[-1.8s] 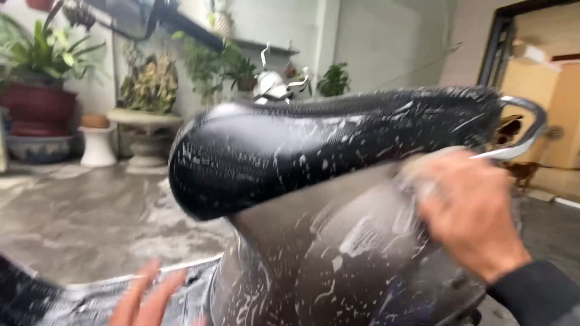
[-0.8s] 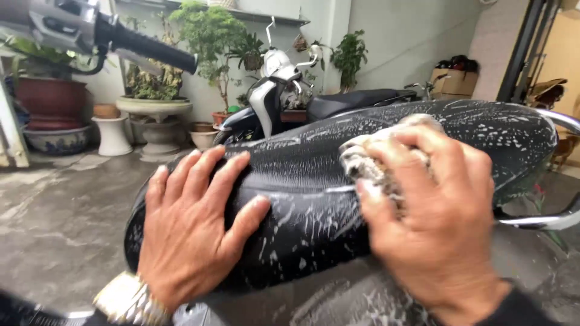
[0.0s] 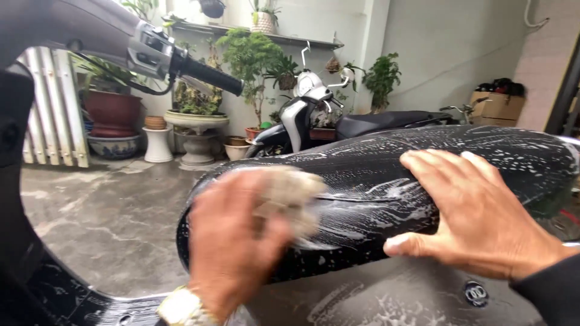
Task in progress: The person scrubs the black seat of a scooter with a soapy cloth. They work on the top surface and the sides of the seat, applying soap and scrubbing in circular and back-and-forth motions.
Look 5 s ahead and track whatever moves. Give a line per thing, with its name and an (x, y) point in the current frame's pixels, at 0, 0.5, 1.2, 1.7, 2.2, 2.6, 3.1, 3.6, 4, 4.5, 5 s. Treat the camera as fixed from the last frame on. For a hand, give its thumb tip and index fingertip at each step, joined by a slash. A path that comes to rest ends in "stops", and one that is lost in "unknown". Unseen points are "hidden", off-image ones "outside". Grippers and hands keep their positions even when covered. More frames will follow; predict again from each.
soapy beige cloth: (288, 204) (240, 241) (243, 191) (292, 188) (310, 224) (438, 201) (503, 213) (512, 220) (495, 203) (307, 218) (205, 234)
left hand: (296, 227)/(290, 181) (253, 240)/(193, 220) (285, 224)/(256, 184) (344, 231)/(315, 176) (299, 181)/(272, 120) (274, 228)/(259, 178) (270, 226)/(258, 174) (277, 229)/(262, 178) (280, 231)/(262, 181) (273, 241)/(247, 188) (97, 272)/(114, 233)
right hand: (384, 262)/(392, 156) (389, 223)/(402, 164) (387, 225)/(403, 165) (386, 230)/(405, 162) (296, 265)/(312, 174) (412, 240)/(447, 177) (490, 221)/(542, 181) (550, 234)/(574, 213) (462, 248)/(489, 209) (306, 210)/(317, 190) (147, 289)/(141, 257)

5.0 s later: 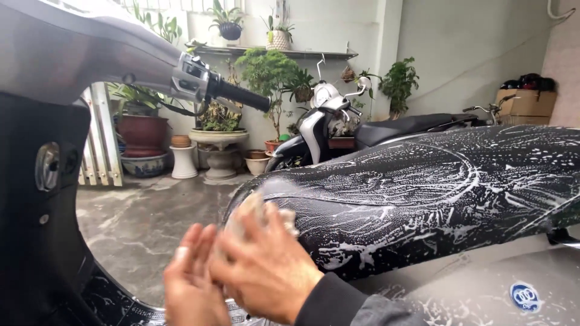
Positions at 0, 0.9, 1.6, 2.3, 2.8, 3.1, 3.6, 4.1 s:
soapy beige cloth: (265, 220) (457, 188) (486, 177) (512, 167) (565, 158) (498, 161) (376, 223) (365, 222)
left hand: (192, 249)/(195, 224) (328, 242)/(306, 193) (325, 252)/(286, 189) (348, 245)/(304, 191) (345, 254)/(305, 195) (350, 254)/(306, 194) (391, 270)/(357, 182) (388, 237)/(361, 181)
right hand: (230, 256)/(223, 236) (434, 206)/(435, 183) (358, 189)/(351, 181) (510, 162)/(499, 157) (553, 146)/(513, 157) (476, 161)/(467, 157) (373, 253)/(356, 157) (425, 247)/(444, 172)

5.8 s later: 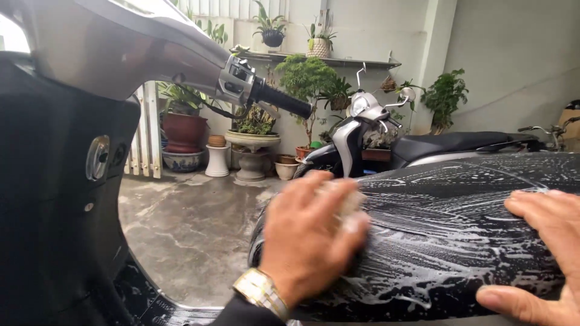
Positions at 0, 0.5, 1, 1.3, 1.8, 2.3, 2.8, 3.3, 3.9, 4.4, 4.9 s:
soapy beige cloth: (344, 206) (426, 233) (552, 244) outside outside outside outside (569, 185) (555, 194) (452, 203) (504, 206)
left hand: (363, 224)/(356, 190) (461, 259)/(435, 206) outside/(568, 223) outside/(576, 175) (491, 217)/(437, 154) (468, 249)/(434, 195) (472, 259)/(437, 198) (486, 269)/(439, 202) (454, 290)/(377, 195) (380, 258)/(330, 191) (308, 202)/(313, 181)
right hand: (486, 294)/(512, 201) (496, 299)/(530, 201) (564, 299)/outside (553, 305)/outside (547, 235)/(549, 196) (572, 260)/outside outside (555, 192)/(553, 185) (530, 202)/(562, 197) (429, 222)/(444, 210) (353, 212)/(354, 196)

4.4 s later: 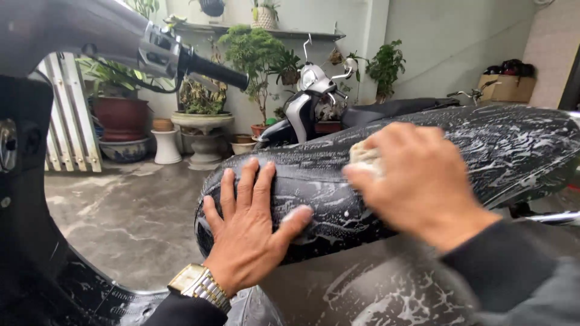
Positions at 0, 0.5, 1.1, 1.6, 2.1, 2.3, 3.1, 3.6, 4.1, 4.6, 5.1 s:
soapy beige cloth: (365, 158) (401, 156) (449, 152) (457, 259) (514, 258) (518, 263) outside (522, 272) (410, 269) outside (301, 275)
left hand: (311, 212)/(267, 161) (248, 173)/(253, 154) (255, 183)/(248, 158) (258, 201)/(239, 168) (351, 297)/(305, 248) outside/(361, 267) outside/(369, 262) outside/(368, 265) outside/(316, 293) outside/(253, 306) outside/(272, 296)
right hand: (347, 176)/(361, 165) (285, 176)/(287, 162) (438, 157)/(466, 131) (453, 268)/(461, 246) (487, 273)/(496, 246) (485, 299)/(492, 272) outside (523, 280)/(555, 264) (378, 286)/(386, 265) outside (302, 308)/(298, 294)

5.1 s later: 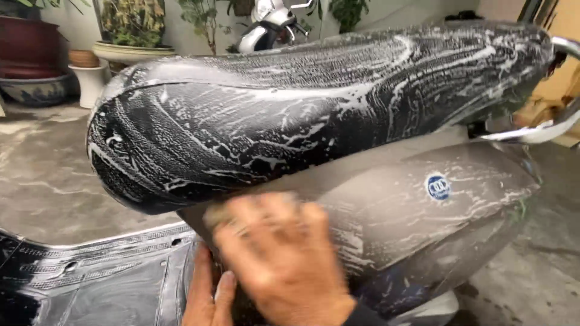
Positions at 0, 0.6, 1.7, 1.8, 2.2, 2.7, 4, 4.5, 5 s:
soapy beige cloth: (231, 213) (385, 194) (465, 291) (473, 287) (505, 254) (503, 190) (464, 233) (468, 227) (450, 83)
left hand: (234, 272)/(212, 241) (234, 269)/(203, 241) (322, 275)/(278, 207) (319, 265)/(275, 205) (313, 270)/(266, 204) (327, 268)/(306, 216) (376, 276)/(341, 202) (361, 279)/(343, 202) (333, 219)/(330, 199)
right hand: (231, 250)/(227, 236) (363, 222)/(367, 203) (490, 293)/(474, 281) (489, 276)/(500, 265) (531, 246)/(540, 238) (501, 212)/(485, 192) (443, 249)/(479, 221) (459, 228)/(508, 212) (409, 110)/(416, 90)

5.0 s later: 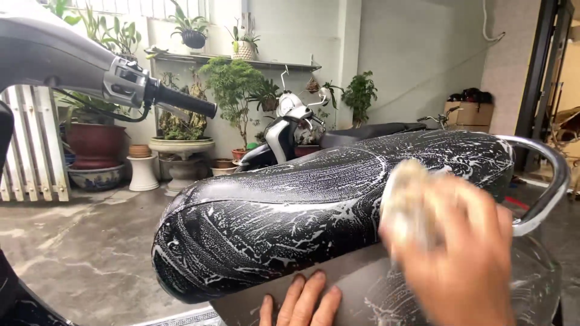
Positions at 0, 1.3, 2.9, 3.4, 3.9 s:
soapy beige cloth: (408, 206) (282, 219) (282, 189) (324, 177) (329, 160)
left hand: (343, 310)/(339, 291) (292, 215)/(279, 190) (289, 191)/(276, 175) (345, 171)/(321, 166) (355, 157)/(318, 153)
right hand: (383, 224)/(385, 210) (446, 167)/(449, 148) unknown

